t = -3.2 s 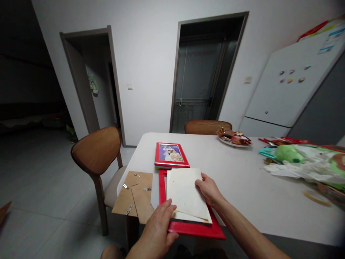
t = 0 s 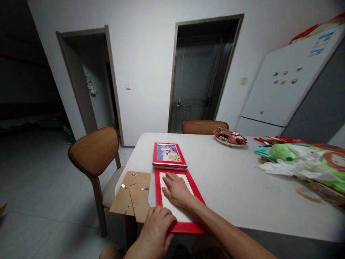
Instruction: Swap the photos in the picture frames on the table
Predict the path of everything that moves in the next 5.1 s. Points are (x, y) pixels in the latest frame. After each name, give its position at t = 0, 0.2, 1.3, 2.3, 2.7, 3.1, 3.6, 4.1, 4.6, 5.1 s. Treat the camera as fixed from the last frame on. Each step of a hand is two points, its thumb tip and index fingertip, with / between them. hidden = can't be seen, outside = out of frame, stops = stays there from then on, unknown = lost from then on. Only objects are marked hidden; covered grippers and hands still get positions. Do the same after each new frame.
brown backing board: (132, 194) (132, 194) (151, 196) (174, 197) (174, 197) (175, 195) (174, 195) (175, 198) stops
left hand: (171, 236)/(178, 227) (170, 237)/(177, 222) (143, 218)/(144, 197) (175, 239)/(170, 212) (173, 237)/(172, 218) (171, 234)/(172, 212) (170, 231)/(171, 214) (170, 233)/(171, 218) (168, 235)/(169, 210) (169, 237)/(170, 213)
right hand: (165, 189)/(164, 183) (164, 188)/(165, 187) (169, 213)/(159, 198) (192, 214)/(184, 204) (188, 213)/(181, 204) (183, 227)/(174, 218) (178, 230)/(174, 222) (189, 197)/(185, 193) (179, 195)/(177, 194) (162, 195)/(161, 199)

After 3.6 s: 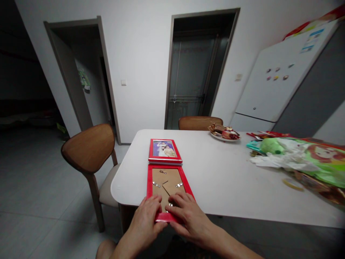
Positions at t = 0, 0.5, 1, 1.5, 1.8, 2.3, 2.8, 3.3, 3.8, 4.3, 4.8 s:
red picture frame: (168, 191) (170, 192) (169, 193) (169, 193) (171, 194) (172, 197) (180, 187) (222, 180) stops
brown backing board: (168, 189) (169, 192) (168, 191) (169, 191) (170, 193) (171, 197) (180, 185) hidden hidden hidden hidden
red picture frame: (164, 150) (164, 150) (164, 150) (164, 150) (164, 150) (164, 150) (164, 150) (164, 150) (164, 150) (163, 148) (164, 165)
purple wedding photo with cream back: (164, 149) (164, 149) (164, 149) (164, 149) (164, 149) (164, 149) (164, 149) (164, 149) (164, 149) (163, 147) (164, 163)
left hand: (164, 222)/(165, 207) (163, 225)/(165, 211) (162, 227)/(163, 204) (163, 229)/(164, 206) (162, 231)/(164, 205) (163, 236)/(165, 210) (178, 222)/(178, 210) (209, 198)/(202, 176) (202, 198)/(202, 185) (163, 169)/(160, 168) (154, 166)/(154, 164)
right hand: (171, 222)/(168, 214) (183, 191)/(179, 187) (173, 189)/(171, 188) (157, 189)/(156, 193) (162, 176)/(162, 178) (167, 168)/(169, 173) unknown

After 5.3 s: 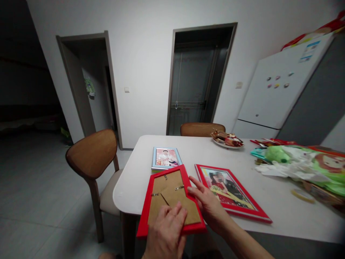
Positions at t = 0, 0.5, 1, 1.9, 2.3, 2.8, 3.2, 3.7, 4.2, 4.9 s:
brown backing board: (171, 199) (173, 203) (172, 203) (171, 202) (169, 202) (168, 201) (171, 199) (171, 196) (135, 190) (129, 193)
left hand: (179, 230)/(188, 209) (182, 241)/(188, 224) (169, 242)/(170, 226) (167, 241)/(168, 213) (168, 242)/(167, 215) (168, 241)/(169, 224) (164, 221)/(162, 201) (163, 218)/(158, 194) (128, 195)/(124, 187) (173, 220)/(170, 195)

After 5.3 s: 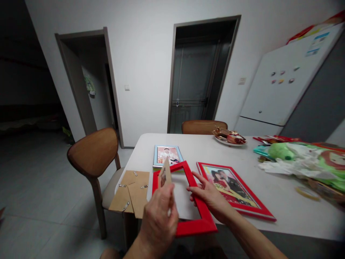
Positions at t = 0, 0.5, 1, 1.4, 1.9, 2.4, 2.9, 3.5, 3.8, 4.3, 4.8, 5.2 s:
purple wedding photo with cream back: (165, 180) (151, 198) (151, 197) (143, 182) (176, 192) (179, 196) (177, 195) (176, 196) (174, 197) (176, 198) (176, 198) hidden
brown backing board: (131, 192) (131, 192) (131, 192) (131, 192) (131, 192) (131, 192) (131, 192) (131, 192) (131, 192) (132, 190) (159, 195) (173, 198)
left hand: (170, 203)/(174, 186) (134, 210)/(129, 199) (143, 227)/(152, 204) (137, 196)/(140, 184) (160, 201)/(153, 186) (171, 230)/(173, 209) (168, 225)/(170, 208) (169, 227)/(172, 213) (171, 226)/(174, 215) (117, 209)/(119, 196) (154, 219)/(155, 200) (162, 221)/(165, 206)
right hand: (190, 188)/(191, 172) (195, 195)/(192, 185) (177, 195)/(173, 184) (162, 185)/(160, 174) (187, 185)/(181, 176) (186, 186)/(179, 178) (185, 184)/(179, 176) (184, 184)/(182, 182) (184, 188)/(184, 185) (137, 210)/(139, 196) (183, 212)/(173, 199) (191, 214)/(181, 201)

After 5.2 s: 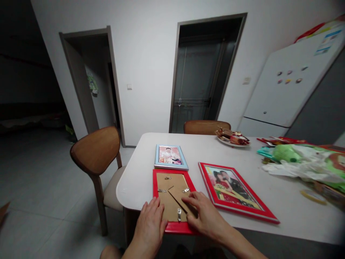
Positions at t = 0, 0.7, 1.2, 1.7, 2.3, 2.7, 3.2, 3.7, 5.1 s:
red picture frame: (175, 199) (176, 200) (178, 200) (178, 200) (179, 202) (179, 202) (179, 202) (175, 199) (235, 183)
left hand: (163, 220)/(165, 206) (173, 239)/(171, 212) (172, 239)/(170, 213) (170, 238)/(170, 217) (171, 239)/(170, 214) (170, 238)/(169, 213) (170, 239)/(166, 210) (166, 234)/(167, 211) (223, 197)/(218, 187)
right hand: (192, 214)/(182, 200) (191, 214)/(183, 204) (194, 196)/(189, 196) (163, 193)/(163, 197) (163, 193)/(164, 199) (169, 181)/(168, 184) (170, 175)/(170, 176) (182, 229)/(174, 230) (251, 173)/(248, 171)

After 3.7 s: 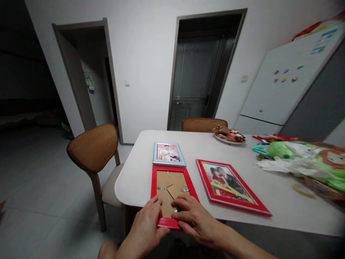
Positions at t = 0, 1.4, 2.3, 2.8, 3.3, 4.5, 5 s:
red picture frame: (172, 195) (231, 179) (224, 159) (230, 160) stops
purple wedding photo with cream back: hidden (229, 178) (224, 158) (229, 159) stops
light blue picture frame: (168, 153) (168, 153) (168, 153) (168, 153) hidden (183, 194) (180, 194)
left hand: (164, 228)/(165, 206) (220, 192)/(215, 182) unknown
right hand: (179, 223)/(172, 224) (247, 169)/(244, 167) (254, 168)/(249, 163) (260, 166)/(258, 159) (191, 171)/(187, 163) (199, 190)/(196, 185) (198, 182)/(194, 181)

